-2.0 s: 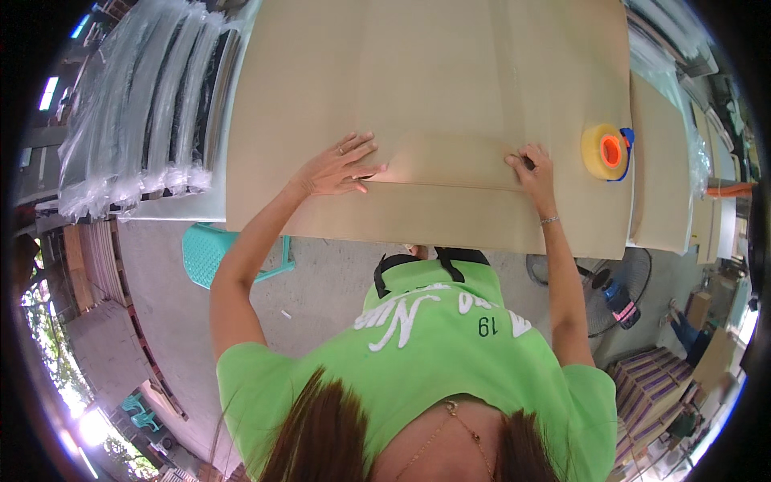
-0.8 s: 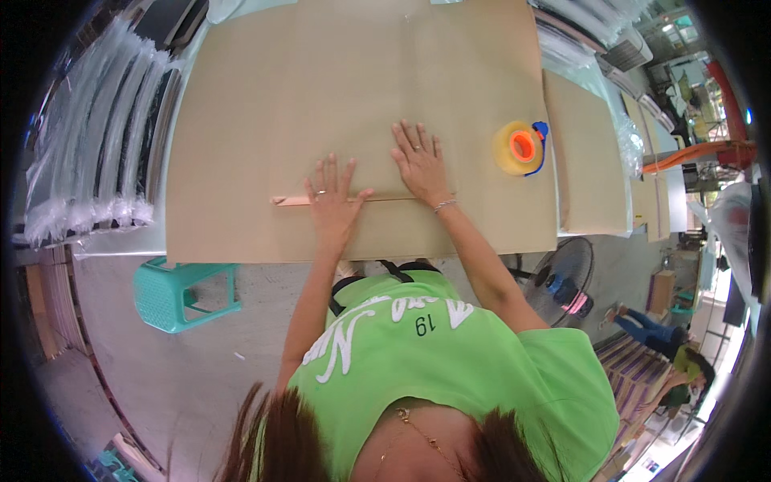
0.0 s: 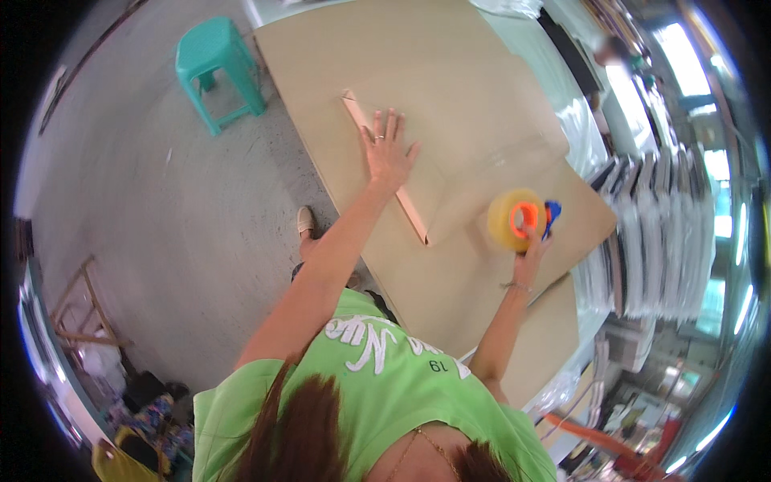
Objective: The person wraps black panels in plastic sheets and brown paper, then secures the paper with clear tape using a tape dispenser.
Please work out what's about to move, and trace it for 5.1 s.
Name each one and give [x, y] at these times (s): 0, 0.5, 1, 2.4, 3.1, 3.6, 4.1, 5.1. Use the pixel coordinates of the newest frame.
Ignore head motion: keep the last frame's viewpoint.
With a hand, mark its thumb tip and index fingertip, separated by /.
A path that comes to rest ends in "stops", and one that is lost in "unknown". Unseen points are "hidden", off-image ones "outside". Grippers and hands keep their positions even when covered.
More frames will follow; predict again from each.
tape dispenser with clear tape roll: [520, 219] [406, 90] [418, 105] [437, 128] [434, 156] [430, 158] [430, 141] [430, 138]
left hand: [416, 143]/[400, 114] [405, 134]/[389, 111] [394, 133]/[379, 112] [392, 127]/[373, 109] [390, 120]/[380, 103] [417, 110]/[414, 131] [404, 79]/[397, 82] [405, 156]/[382, 135]
right hand: [526, 227]/[543, 221] [379, 69]/[385, 64] [389, 85]/[400, 85] [410, 107]/[411, 106] [429, 155]/[431, 127] [434, 160]/[436, 131] [425, 135]/[430, 115] [417, 117]/[414, 117]

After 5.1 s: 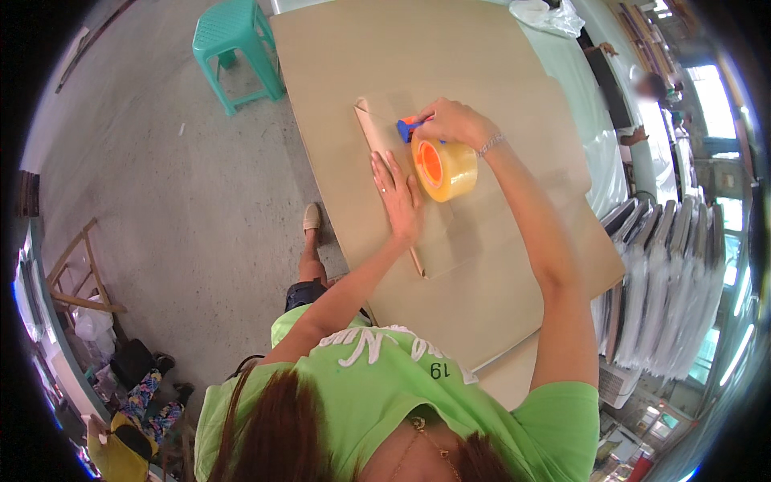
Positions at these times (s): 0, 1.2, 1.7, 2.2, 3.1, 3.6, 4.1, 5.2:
brown paper-wrapped package: [482, 163] [482, 163] [482, 163] [502, 137] [483, 93] [453, 106] [445, 102] [449, 112]
tape dispenser with clear tape roll: [440, 164] [482, 288] [491, 329] stops
left hand: [411, 177]/[388, 151] [456, 255]/[463, 226] [413, 113]/[415, 87] [348, 110]/[358, 91] [527, 105]/[543, 112] [394, 84]/[383, 72] [410, 38]/[416, 43] [418, 103]/[446, 91]
right hand: [427, 139]/[425, 137] [478, 263]/[482, 264] [501, 341]/[508, 334] [480, 276]/[493, 274] [407, 164]/[418, 154] [525, 176]/[521, 183] [463, 204]/[464, 210] [466, 131]/[480, 120]

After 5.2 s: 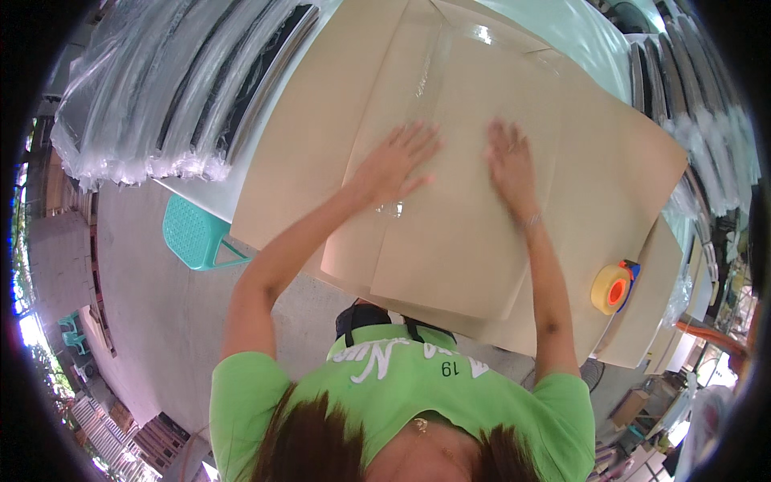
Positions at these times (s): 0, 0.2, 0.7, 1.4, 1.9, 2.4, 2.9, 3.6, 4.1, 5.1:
brown paper-wrapped package: [458, 151] [460, 147] [460, 147] [464, 147] [456, 144] [458, 150] [451, 151] [446, 157] stops
left hand: [430, 177]/[440, 140] [387, 279]/[404, 254] [319, 193]/[359, 178] [317, 231]/[359, 205] [325, 229]/[361, 201] [361, 212]/[374, 180] [353, 256]/[342, 227] [340, 264]/[359, 246] [353, 265]/[368, 242] [334, 183]/[340, 190]
right hand: [487, 153]/[488, 127] [448, 263]/[438, 238] [545, 262]/[540, 228] [513, 274]/[499, 240] [510, 267]/[500, 234] [502, 247]/[514, 219] [495, 284]/[506, 269] [479, 298]/[471, 272] [462, 302]/[451, 274] [516, 238]/[495, 250]

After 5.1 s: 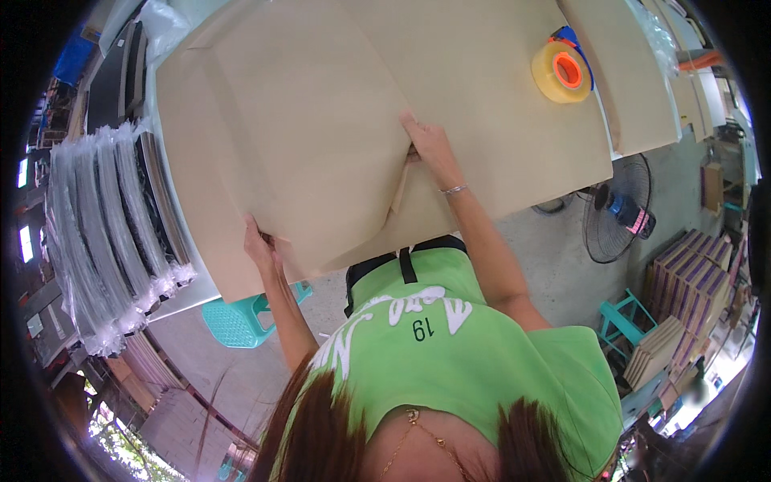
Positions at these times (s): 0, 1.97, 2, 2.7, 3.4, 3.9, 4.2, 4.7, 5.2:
brown paper-wrapped package: [301, 120] [283, 105] [281, 104] [267, 105] [275, 106] [275, 107] [274, 103] [277, 98] [269, 99]
left hand: [246, 212]/[258, 211] [351, 175]/[331, 129] [351, 174]/[331, 128] [276, 219]/[250, 186] [299, 243]/[293, 217] [313, 232]/[314, 211] [292, 217]/[292, 213] [290, 213]/[290, 206] [291, 202]/[288, 193]
right hand: [405, 116]/[404, 141] [372, 165]/[343, 122] [365, 169]/[338, 123] [351, 177]/[315, 133] [368, 162]/[319, 131] [365, 160]/[317, 135] [386, 147]/[330, 133] [427, 133]/[382, 100] [381, 146]/[382, 136]

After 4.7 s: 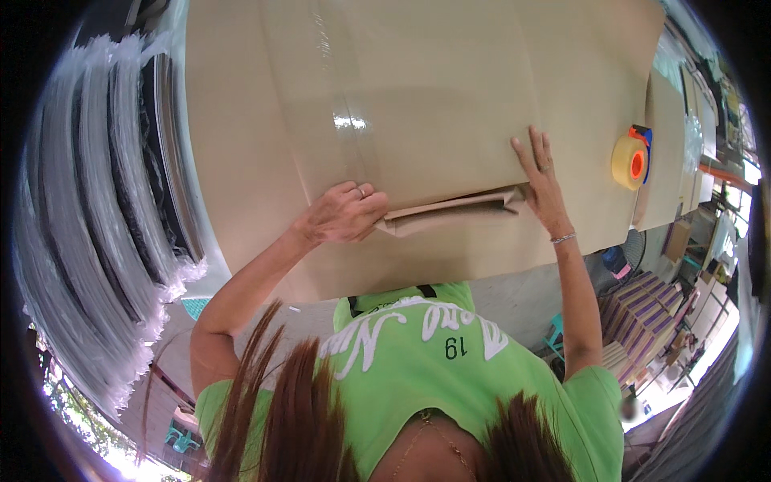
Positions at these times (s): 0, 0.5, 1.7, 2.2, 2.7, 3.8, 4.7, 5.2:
brown paper-wrapped package: [404, 78] [407, 84] [429, 102] [419, 113] [408, 135] [492, 147] stops
tape dispenser with clear tape roll: [631, 160] [631, 160] [631, 160] [631, 160] [631, 160] [626, 152] [389, 169] [328, 126]
left hand: [369, 219]/[372, 212] [379, 210]/[377, 197] [394, 170]/[383, 172] [337, 224]/[368, 217] [378, 219]/[400, 202] [423, 184]/[389, 159] [388, 158]/[349, 166] [387, 169]/[346, 181]
right hand: [532, 181]/[516, 139] [506, 188]/[508, 176] [513, 173]/[513, 162] [489, 154]/[502, 155] [490, 147]/[499, 149] [639, 150]/[652, 145] [335, 207]/[284, 185] [284, 181]/[279, 158]

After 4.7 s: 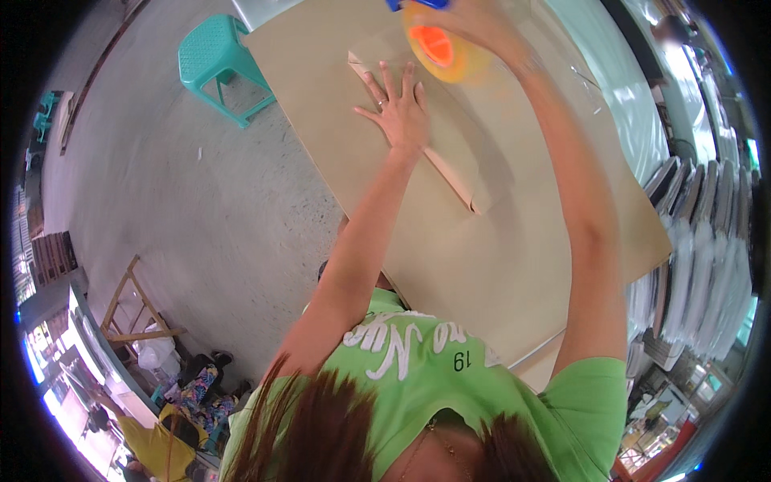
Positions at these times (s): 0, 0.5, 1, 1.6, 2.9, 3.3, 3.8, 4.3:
brown paper-wrapped package: [500, 90] [500, 90] [500, 90] [500, 90] [500, 90] [494, 73] [503, 64] [510, 88]
tape dispenser with clear tape roll: [443, 43] [424, 47] [473, 110] [523, 210] [533, 275] [530, 285] stops
left hand: [421, 88]/[403, 64] [415, 85]/[394, 62] [411, 86]/[391, 65] [468, 135]/[469, 105] [447, 78]/[444, 54] [363, 61]/[367, 45] [388, 51]/[380, 45] [378, 37]/[389, 45]
right hand: [418, 7]/outside [379, 23]/[389, 23] [447, 83]/[444, 79] [513, 188]/[508, 171] [560, 281]/[554, 265] [526, 248]/[539, 244] [502, 188]/[507, 190] [485, 186]/[494, 192]

